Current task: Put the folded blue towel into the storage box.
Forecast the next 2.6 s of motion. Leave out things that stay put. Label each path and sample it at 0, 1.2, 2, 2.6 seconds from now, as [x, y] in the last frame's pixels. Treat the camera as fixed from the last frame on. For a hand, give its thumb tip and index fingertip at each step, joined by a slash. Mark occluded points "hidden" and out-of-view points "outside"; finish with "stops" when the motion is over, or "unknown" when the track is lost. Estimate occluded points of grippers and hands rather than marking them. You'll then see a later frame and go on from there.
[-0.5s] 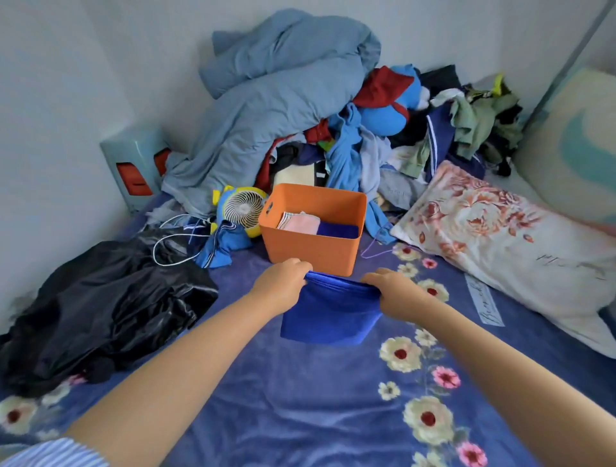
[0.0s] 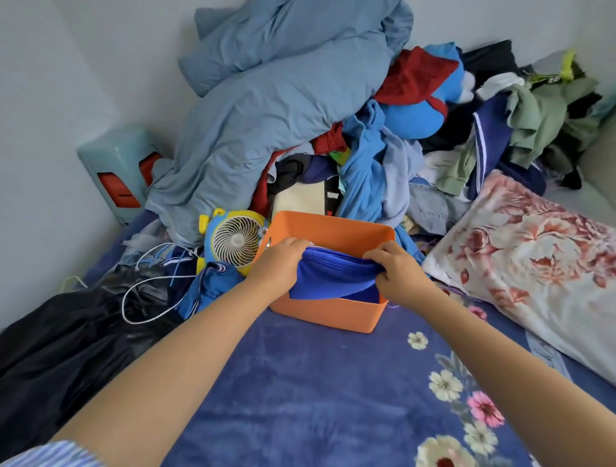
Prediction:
folded blue towel: [334, 275] [351, 277] [350, 281] [350, 269]
left hand: [290, 254]/[305, 242] [338, 252]/[334, 251] [344, 273]/[342, 258] [314, 279]/[315, 277]
right hand: [386, 271]/[364, 254] [373, 257]/[374, 255] [359, 271]/[366, 260] [359, 283]/[356, 285]

